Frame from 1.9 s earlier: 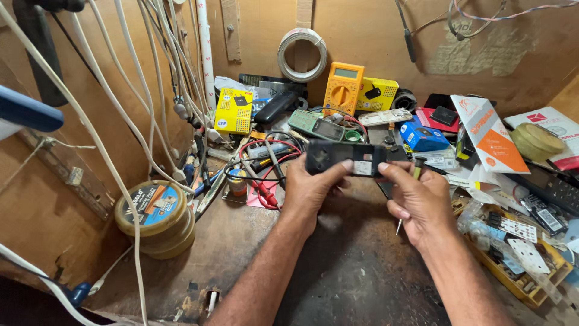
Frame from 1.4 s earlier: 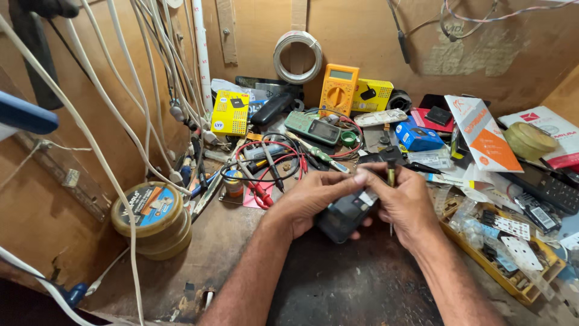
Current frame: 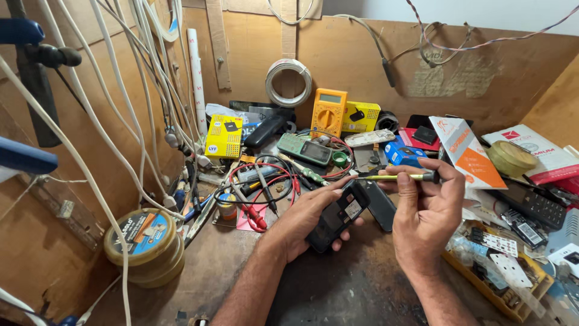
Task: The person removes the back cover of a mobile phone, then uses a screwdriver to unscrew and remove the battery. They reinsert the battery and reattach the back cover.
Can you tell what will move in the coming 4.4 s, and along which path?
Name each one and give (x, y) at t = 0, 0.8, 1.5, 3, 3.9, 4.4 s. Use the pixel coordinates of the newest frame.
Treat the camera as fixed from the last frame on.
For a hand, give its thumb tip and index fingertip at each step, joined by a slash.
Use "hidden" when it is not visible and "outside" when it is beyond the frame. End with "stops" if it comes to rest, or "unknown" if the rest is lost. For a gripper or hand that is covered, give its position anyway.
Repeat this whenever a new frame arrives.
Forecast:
black keypad mobile phone: (338, 216) (338, 219) (342, 224) (345, 226) (340, 224) (337, 230)
yellow screwdriver with black cap: (398, 177) (382, 179) (376, 179) (373, 171) (398, 178) (388, 177)
left hand: (337, 191)/(353, 174) (337, 194)/(353, 180) (351, 212)/(359, 188) (352, 214)/(360, 196) (341, 194)/(341, 178) (340, 198)/(344, 190)
right hand: (402, 171)/(422, 162) (377, 175)/(410, 158) (373, 173)/(402, 143) (357, 177)/(387, 142) (396, 176)/(435, 151) (384, 178)/(418, 150)

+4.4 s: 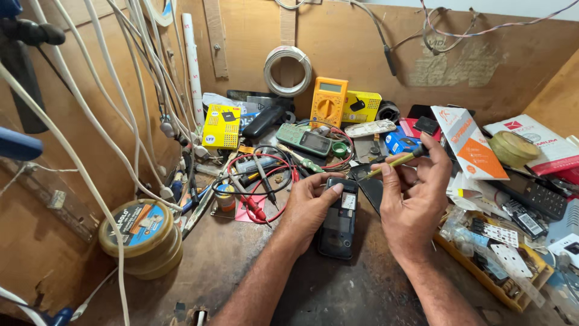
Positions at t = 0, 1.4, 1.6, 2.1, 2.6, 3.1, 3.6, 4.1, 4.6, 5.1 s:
black keypad mobile phone: (338, 218) (346, 221) (345, 222) (342, 204) (344, 203) (367, 192) (356, 189) (332, 194) (330, 192) (337, 189)
yellow screwdriver with black cap: (392, 164) (383, 170) (390, 169) (428, 170) (399, 184) stops
flat metal pry blade: hidden hidden hidden hidden hidden (433, 187) (433, 187) (433, 187) (433, 187) (433, 173)
left hand: (342, 186)/(346, 178) (350, 189)/(349, 190) (352, 189)/(349, 192) (334, 172)/(342, 185) (349, 205)/(342, 162) (346, 198)/(360, 177) (328, 174)/(335, 175) (343, 177)/(336, 170) (348, 186)/(338, 174) (349, 179)/(340, 167)
right hand: (387, 165)/(423, 136) (386, 166)/(406, 142) (399, 158)/(425, 134) (432, 149)/(450, 134) (406, 179)/(411, 150) (353, 204)/(388, 162) (376, 214)/(370, 189) (362, 224)/(344, 204) (434, 184)/(434, 174) (426, 193)/(434, 186)

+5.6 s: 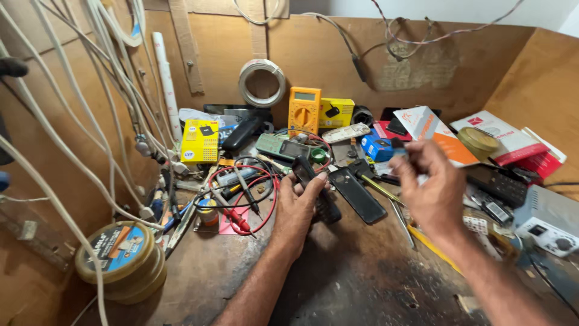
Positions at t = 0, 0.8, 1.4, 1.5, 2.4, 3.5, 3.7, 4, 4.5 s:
black keypad mobile phone: (317, 190) (310, 187) (309, 189) (309, 189) (310, 191) (307, 193) (306, 193) (305, 193) (303, 189)
flat metal pry blade: (402, 161) (356, 214) (351, 223) (351, 223) (358, 217) (351, 217) (344, 227) (350, 217) (345, 203)
left hand: (320, 178)/(312, 174) (317, 175)/(292, 152) (319, 175)/(292, 151) (319, 176)/(293, 153) (310, 171)/(293, 158) (307, 172)/(292, 160) (306, 172)/(291, 161) (306, 173)/(290, 160) (303, 169)/(286, 155)
right hand: (394, 158)/(404, 151) (343, 209)/(343, 195) (342, 211)/(341, 198) (343, 212)/(343, 198) (341, 209)/(341, 202) (342, 209)/(340, 203) (339, 215)/(341, 202) (341, 208)/(341, 200) (333, 199)/(331, 188)

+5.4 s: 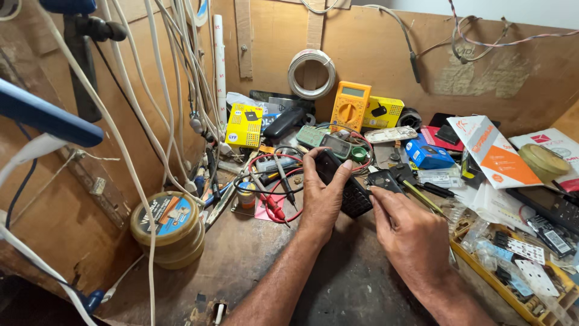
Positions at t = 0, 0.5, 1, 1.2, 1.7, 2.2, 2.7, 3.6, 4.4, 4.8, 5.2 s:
black keypad mobile phone: (344, 184) (344, 184) (344, 185) (343, 185) (342, 185) (343, 185) (342, 184) (343, 187) (344, 189) (353, 189) (356, 189)
flat metal pry blade: (386, 213) (391, 204) (399, 208) (395, 210) (389, 214) (391, 207) (389, 204) (401, 202) (395, 224) stops
left hand: (349, 164)/(330, 149) (348, 165)/(330, 151) (346, 165)/(330, 149) (346, 165)/(331, 150) (345, 166)/(329, 150) (345, 165)/(328, 150) (344, 165)/(327, 150) (354, 181)/(327, 151) (353, 185)/(328, 153) (371, 196)/(324, 156) (375, 201)/(325, 163)
right hand: (371, 201)/(373, 188) (373, 196)/(375, 188) (382, 201)/(382, 190) (378, 204)/(378, 192) (376, 206)/(376, 192) (374, 200)/(375, 189) (372, 199)/(371, 192) (380, 201)/(387, 184) (374, 214)/(375, 190) (381, 217)/(393, 174) (378, 216)/(398, 174)

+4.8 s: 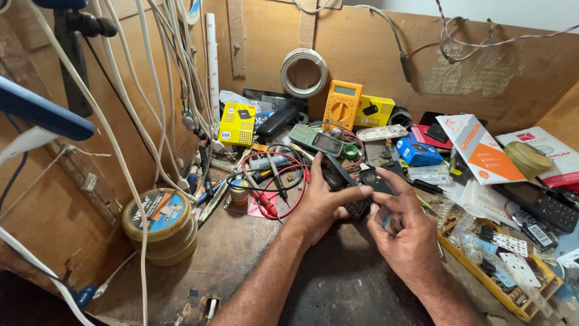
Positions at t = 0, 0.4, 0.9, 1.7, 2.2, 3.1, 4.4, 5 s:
black keypad mobile phone: (346, 186) (349, 186) (346, 184) (350, 180) (354, 183) (360, 184) (367, 187) (365, 185)
flat metal pry blade: (386, 220) (383, 221) (385, 217) (381, 191) (378, 190) (383, 188) (403, 196) (392, 198)
left hand: (363, 193)/(318, 154) (367, 198)/(319, 161) (363, 198)/(319, 156) (366, 210)/(338, 143) (369, 211)/(342, 144) (376, 212)/(343, 152) (373, 218)/(356, 154) (373, 216)/(356, 154)
right hand: (372, 213)/(384, 171) (370, 212)/(389, 171) (373, 210)/(386, 175) (378, 189)/(376, 184) (373, 186)/(373, 184) (377, 180)/(378, 182) (387, 177)/(392, 181) (386, 176)/(390, 179)

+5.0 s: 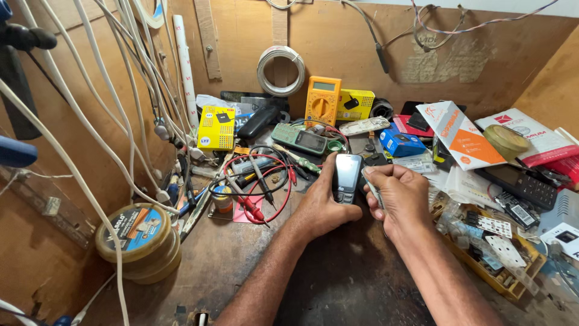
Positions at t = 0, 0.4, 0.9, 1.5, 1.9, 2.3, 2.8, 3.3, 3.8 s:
black keypad mobile phone: (346, 181) (346, 182) (334, 174) (324, 171) (323, 173) (325, 168) (351, 174) (335, 165) (328, 159)
flat metal pry blade: (374, 192) (369, 173) (380, 197) (366, 211) (362, 201) (370, 212) (394, 176) (377, 194) (356, 172)
left hand: (356, 212)/(335, 150) (355, 214)/(339, 153) (348, 202)/(334, 154) (337, 186)/(335, 166) (314, 157)/(341, 168) (333, 174)/(323, 153) (349, 184)/(314, 130) (348, 185)/(330, 127) (336, 179)/(321, 131)
right hand: (367, 170)/(370, 173) (367, 165)/(371, 170) (370, 169)/(370, 174) (355, 182)/(354, 182) (357, 186)/(354, 186) (365, 178)/(356, 189) (378, 173)/(382, 177) (370, 166)/(358, 156) (356, 166)/(354, 153)

